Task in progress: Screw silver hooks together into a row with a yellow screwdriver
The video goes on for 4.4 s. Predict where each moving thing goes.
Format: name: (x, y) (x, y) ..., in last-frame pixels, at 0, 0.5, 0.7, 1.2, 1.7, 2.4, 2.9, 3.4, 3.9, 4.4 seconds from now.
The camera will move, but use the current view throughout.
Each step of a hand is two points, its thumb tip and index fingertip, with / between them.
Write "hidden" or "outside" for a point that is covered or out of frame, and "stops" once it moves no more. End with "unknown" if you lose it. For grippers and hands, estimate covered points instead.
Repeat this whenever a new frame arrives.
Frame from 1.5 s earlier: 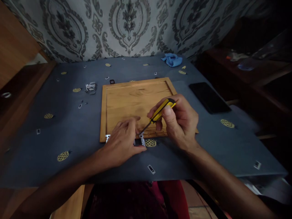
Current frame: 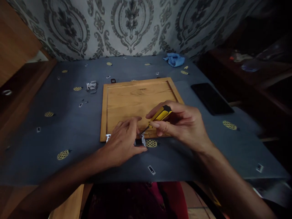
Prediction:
right hand: (148, 124)/(153, 122) (145, 125)/(151, 123) (147, 125)/(147, 119) (153, 121)/(153, 117) (148, 129)/(154, 124) (148, 124)/(152, 120) (150, 126)/(155, 123) stops

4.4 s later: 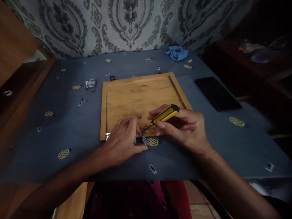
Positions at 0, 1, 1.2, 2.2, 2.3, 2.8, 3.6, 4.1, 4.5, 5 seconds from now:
yellow screwdriver: (161, 117) (169, 112) (166, 114) (166, 115) (168, 111) (164, 109) (164, 113) (162, 120) stops
right hand: (152, 126)/(152, 121) (161, 114)/(164, 115) (156, 117)/(160, 118) (151, 120)/(162, 118) (154, 113)/(164, 113) (154, 107)/(163, 108) (151, 117)/(161, 114) (149, 130)/(153, 124) (146, 128)/(155, 121) (148, 129)/(156, 126)

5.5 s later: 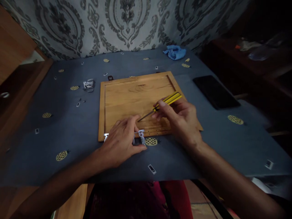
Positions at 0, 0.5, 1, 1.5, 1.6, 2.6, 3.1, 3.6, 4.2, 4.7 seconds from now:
yellow screwdriver: (160, 106) (156, 111) (152, 112) stops
left hand: (142, 146)/(141, 119) (142, 146)/(141, 119) (142, 146)/(141, 118) (142, 145)/(141, 118) (142, 145)/(141, 119) (143, 145)/(142, 119) (114, 115)/(110, 104) (143, 148)/(141, 128) (144, 145)/(144, 120) (137, 149)/(134, 119)
right hand: (156, 102)/(158, 105) (157, 102)/(159, 103) (147, 128)/(141, 127) (147, 137)/(140, 134) (147, 138)/(140, 135) (146, 142)/(141, 141) stops

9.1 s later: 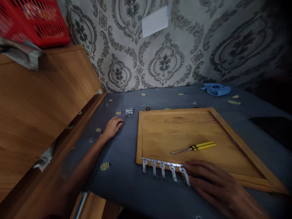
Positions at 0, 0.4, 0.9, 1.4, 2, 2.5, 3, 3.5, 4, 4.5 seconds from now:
left hand: (123, 123)/(123, 121) (124, 123)/(123, 119) (123, 119)/(127, 118) (126, 119)/(127, 117) (127, 116)/(126, 113) (127, 114)/(126, 111) (128, 115)/(127, 111) (124, 115)/(123, 112) unknown

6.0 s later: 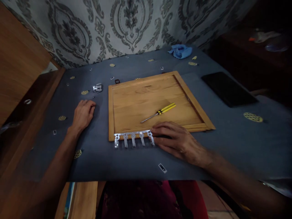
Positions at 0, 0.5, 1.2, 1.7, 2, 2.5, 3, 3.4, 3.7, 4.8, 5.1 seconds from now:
small dark screw: hidden hidden hidden (104, 112) (104, 112) (104, 112) (104, 112) hidden hidden (128, 123) (147, 129)
left hand: (94, 106)/(96, 107) (95, 107)/(97, 107) (103, 111)/(105, 112) (136, 132)/(133, 124) (155, 151)/(148, 131) (93, 107)/(97, 107) (103, 112)/(104, 114) (103, 112)/(106, 114) (102, 112)/(104, 115) (129, 122)/(128, 123) (147, 129)/(148, 131)

